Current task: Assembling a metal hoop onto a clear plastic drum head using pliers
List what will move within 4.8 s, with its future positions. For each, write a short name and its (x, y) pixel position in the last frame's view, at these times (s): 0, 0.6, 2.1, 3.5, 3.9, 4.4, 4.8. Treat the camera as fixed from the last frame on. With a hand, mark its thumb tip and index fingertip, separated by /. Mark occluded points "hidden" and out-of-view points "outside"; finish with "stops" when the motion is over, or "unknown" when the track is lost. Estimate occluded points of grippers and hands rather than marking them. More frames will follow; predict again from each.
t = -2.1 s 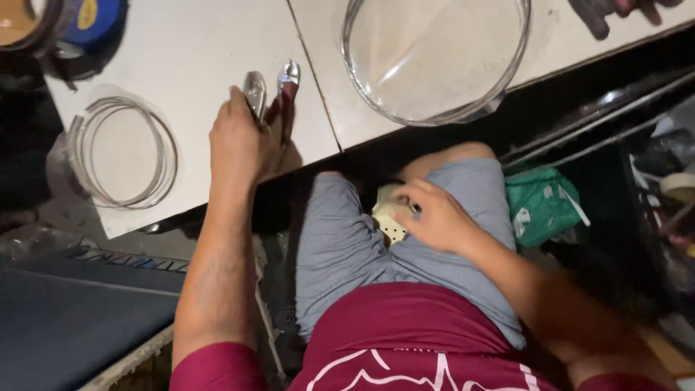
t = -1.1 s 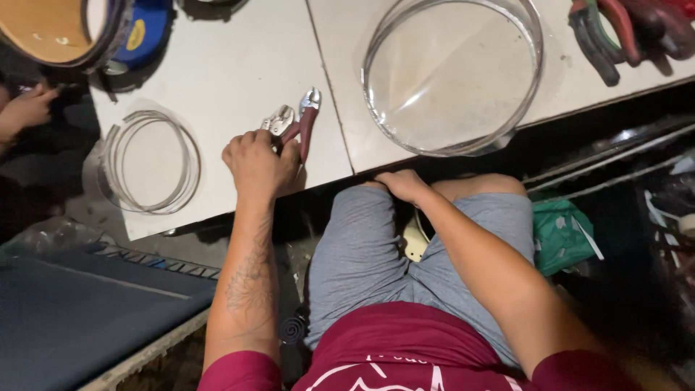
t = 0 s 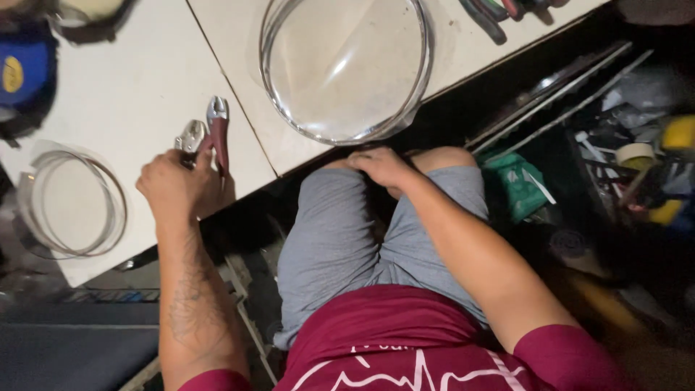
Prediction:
clear plastic drum head with metal hoops: (345, 60) (360, 49) (301, 84) (338, 106) (339, 112) (343, 122) (344, 118)
left hand: (211, 155)/(191, 164) (277, 19)/(254, 2) outside (322, 177)/(320, 184) (335, 186)/(337, 187) (328, 180)/(337, 189) (328, 177)/(341, 191)
right hand: (349, 160)/(348, 157) (437, 88)/(450, 117) (473, 197)/(473, 182) (388, 163)/(375, 166) (390, 170)/(374, 176) (395, 167)/(373, 174) (387, 167)/(361, 180)

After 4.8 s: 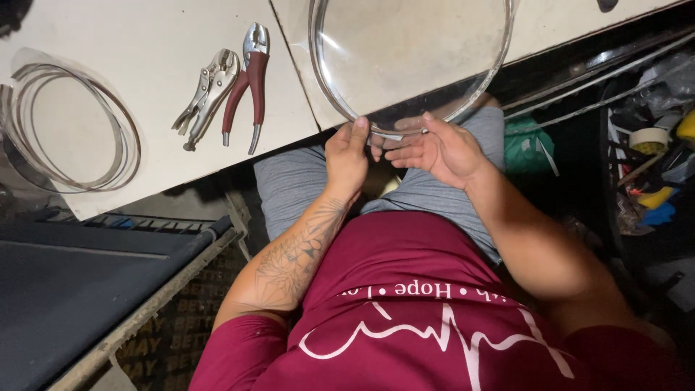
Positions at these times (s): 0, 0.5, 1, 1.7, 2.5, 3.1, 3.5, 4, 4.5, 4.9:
clear plastic drum head with metal hoops: (410, 39) (404, 39) (403, 38) (405, 40) (409, 42) (408, 41) (411, 43) (415, 44) (411, 84) (408, 92)
left hand: (364, 116)/(375, 134) (361, 118)/(373, 130) (355, 117)/(368, 130) (315, 123)/(314, 141) (311, 39)/(303, 40) (321, 53)/(307, 40) (311, 46)/(310, 35) (317, 59)/(312, 52) (331, 133)/(334, 134) (331, 140)/(328, 135)
right hand: (429, 114)/(398, 124) (426, 119)/(404, 124) (420, 122)/(407, 127) (419, 124)/(414, 130) (424, 130)/(410, 132) (423, 128)/(413, 131) (422, 129)/(410, 133) (441, 128)/(427, 135) (459, 155)/(453, 162) (456, 160)/(450, 167)

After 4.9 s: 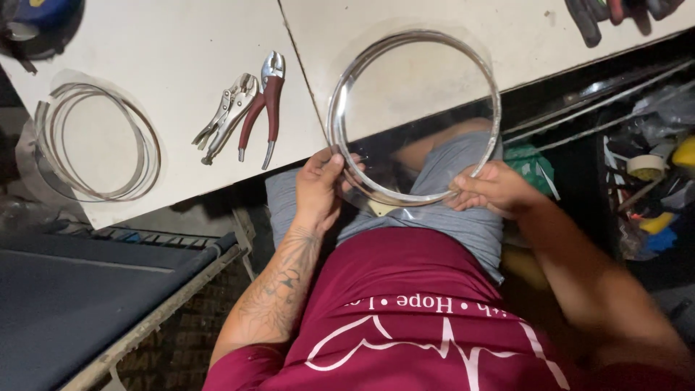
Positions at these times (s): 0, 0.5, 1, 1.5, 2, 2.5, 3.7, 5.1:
clear plastic drum head with metal hoops: (414, 117) (413, 117) (414, 114) (413, 117) (408, 111) (406, 93) (402, 62) (408, 59)
left hand: (338, 158)/(335, 154) (338, 154)/(345, 153) (335, 153)/(343, 153) (334, 150)/(344, 155) (329, 149)/(340, 152) (365, 210)/(368, 172) (399, 157)/(396, 146) (401, 143)/(387, 147)
right hand: (460, 179)/(454, 186) (457, 179)/(452, 185) (456, 178)/(454, 185) (454, 181)/(451, 186) (450, 177)/(447, 183) (437, 163)/(430, 169) (423, 138)/(412, 145) (417, 152)/(409, 143)

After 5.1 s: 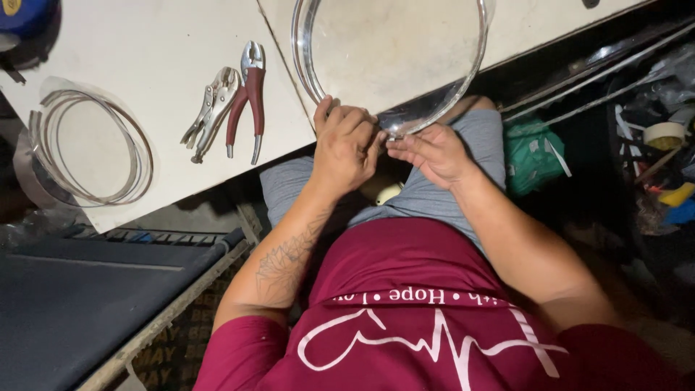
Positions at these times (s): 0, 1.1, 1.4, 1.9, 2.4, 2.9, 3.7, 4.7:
clear plastic drum head with metal hoops: (389, 43) (380, 30) (383, 29) (378, 26) (375, 24) (379, 24) (380, 28) (370, 27)
left hand: (386, 129)/(373, 135) (396, 119)/(382, 135) (396, 119)/(381, 130) (404, 127)/(399, 120) (393, 118)/(392, 115) (393, 130)/(390, 117) (406, 120)/(400, 118) (370, 126)/(371, 114)
right hand: (408, 139)/(399, 130) (412, 120)/(414, 135) (408, 117)/(412, 131) (414, 108)/(414, 132) (411, 95)/(413, 120) (400, 116)/(404, 126) (415, 97)/(415, 124) (406, 117)/(397, 104)

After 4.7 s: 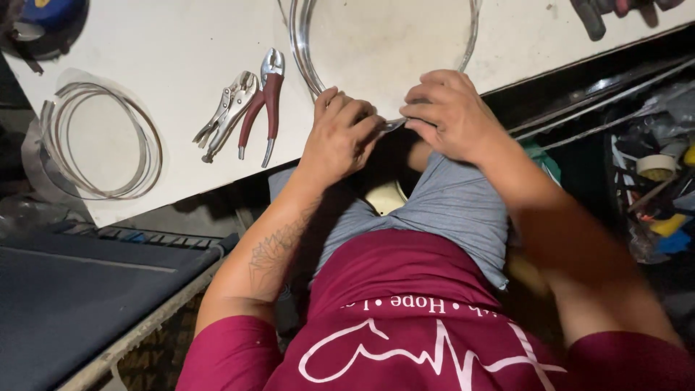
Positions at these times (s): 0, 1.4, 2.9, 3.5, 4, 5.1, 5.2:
left hand: (379, 132)/(380, 120) (377, 122)/(369, 125) (377, 115)/(369, 122) (376, 120)/(368, 124) stops
right hand: (413, 126)/(405, 113) (409, 122)/(404, 116) (416, 99)/(401, 99) (404, 113)/(403, 110) stops

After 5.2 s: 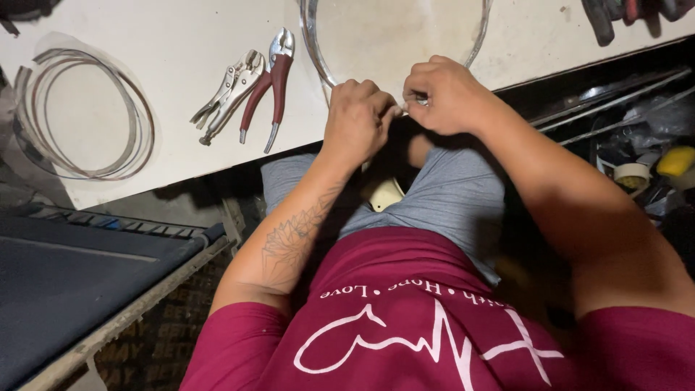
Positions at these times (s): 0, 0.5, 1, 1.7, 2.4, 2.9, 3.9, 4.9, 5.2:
clear plastic drum head with metal hoops: (394, 23) (400, 21) (401, 21) (402, 28) (405, 12) (402, 7) (404, 15) (421, 21) (424, 23)
left hand: (393, 109)/(388, 107) (386, 106)/(381, 110) (388, 104)/(384, 106) (386, 105)/(382, 109) (422, 91)/(411, 94) (418, 92)/(410, 94) (408, 99)/(398, 101) (403, 105)/(398, 105) (405, 106)/(401, 106)
right hand: (415, 105)/(414, 102) (411, 106)/(414, 101) (412, 133)/(410, 126) (397, 117)/(408, 98) (420, 128)/(419, 122) (419, 102)/(420, 102) (421, 98)/(436, 87) (423, 110)/(425, 103) (422, 111)/(425, 105)

